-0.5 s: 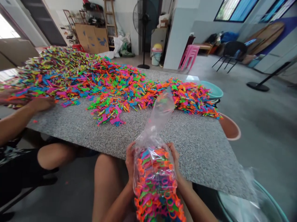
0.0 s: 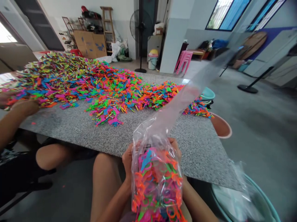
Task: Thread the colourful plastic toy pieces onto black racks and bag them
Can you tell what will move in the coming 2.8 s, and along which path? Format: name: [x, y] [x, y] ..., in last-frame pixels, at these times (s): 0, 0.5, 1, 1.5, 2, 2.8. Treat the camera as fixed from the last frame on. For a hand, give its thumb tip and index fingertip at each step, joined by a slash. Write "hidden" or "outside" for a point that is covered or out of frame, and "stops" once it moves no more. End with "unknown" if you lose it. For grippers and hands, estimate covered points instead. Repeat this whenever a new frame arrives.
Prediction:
clear plastic bag: hidden [152, 159] [150, 151] [152, 151] [151, 153] [154, 174]
rack filled with colourful toy pieces: hidden [156, 200] [157, 194] [158, 192] [157, 191] [157, 194]

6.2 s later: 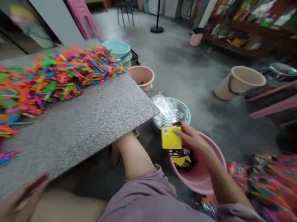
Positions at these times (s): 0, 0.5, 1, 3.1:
black plastic rack with yellow label: [172, 137] [94, 133] [99, 131] [97, 128]
right hand: [170, 131]/[167, 132] [86, 131]/[86, 123] [109, 132]/[107, 128] unknown

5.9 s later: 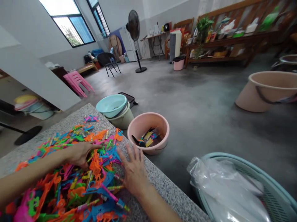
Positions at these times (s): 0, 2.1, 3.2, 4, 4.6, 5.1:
right hand: [122, 174]/[117, 151] [135, 158]/[132, 159] outside unknown

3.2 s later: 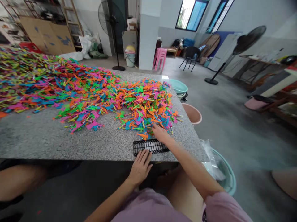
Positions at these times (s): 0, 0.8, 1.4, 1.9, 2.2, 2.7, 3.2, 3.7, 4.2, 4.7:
black plastic rack with yellow label: [150, 147] [153, 146] [151, 148] [156, 155] [156, 152] [157, 147] [153, 150] [149, 149] [151, 145] [153, 144]
orange and blue toy pieces: hidden [142, 151] [136, 150] [138, 155] [137, 152] [136, 151] [134, 151] [133, 146] [135, 144] [133, 149]
orange and green toy pieces: hidden hidden hidden [152, 134] [149, 138] [138, 143] [138, 145] [137, 141] stops
pink and blue toy pieces: hidden [165, 134] [165, 134] [165, 134] [165, 134] [165, 134] [165, 134] [161, 143] [162, 145] [147, 146]
left hand: [150, 163]/[152, 153] [154, 169]/[156, 160] [151, 178]/[152, 164] [141, 161]/[140, 160] [140, 159]/[139, 159] [141, 158]/[140, 156] [143, 152]/[143, 143] [139, 149]/[141, 139] [141, 148]/[143, 140] [137, 150]/[140, 148]
right hand: [155, 131]/[151, 131] [137, 157]/[137, 157] [140, 147]/[140, 141] [148, 139]/[152, 137] [142, 143]/[144, 145] [140, 146]/[137, 143] [169, 132]/[172, 130] [157, 146]/[159, 145] [155, 148]/[155, 145] [141, 149]/[142, 148]

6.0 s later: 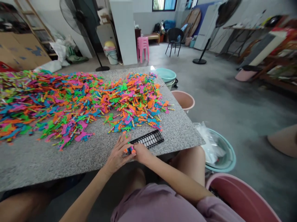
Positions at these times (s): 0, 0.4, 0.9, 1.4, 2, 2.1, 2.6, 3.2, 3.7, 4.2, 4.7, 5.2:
orange and green toy pieces: [129, 149] [128, 151] [128, 149] [128, 145] [126, 143] [126, 143] hidden hidden hidden hidden hidden hidden
orange and blue toy pieces: hidden hidden hidden hidden [154, 125] [154, 125] [150, 124] [131, 139] [127, 137] hidden hidden hidden
pink and blue toy pieces: hidden hidden hidden hidden hidden hidden hidden [158, 126] [158, 126] [176, 120] [165, 128] [153, 136]
right hand: [132, 156]/[129, 152] [132, 158]/[132, 156] [134, 158]/[132, 156] [140, 144]/[140, 138] [150, 120]/[148, 122] [150, 119]/[147, 121] [147, 129]/[145, 128] [131, 142]/[128, 138] [132, 140]/[129, 136] [166, 127]/[163, 127] unknown

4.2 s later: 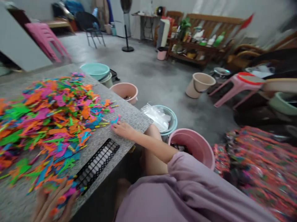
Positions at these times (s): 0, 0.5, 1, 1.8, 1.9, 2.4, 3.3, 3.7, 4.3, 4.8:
black plastic rack with yellow label: [96, 163] [97, 164] [92, 167] [90, 166] [88, 170] [91, 166] [94, 162] [93, 162] [87, 171] [89, 164]
pink and blue toy pieces: [116, 121] [106, 137] [92, 158] [63, 191] [53, 197] [52, 197] [56, 191] [54, 192] hidden hidden
orange and blue toy pieces: hidden hidden hidden hidden hidden hidden [78, 165] [75, 168] [67, 181] [68, 182]

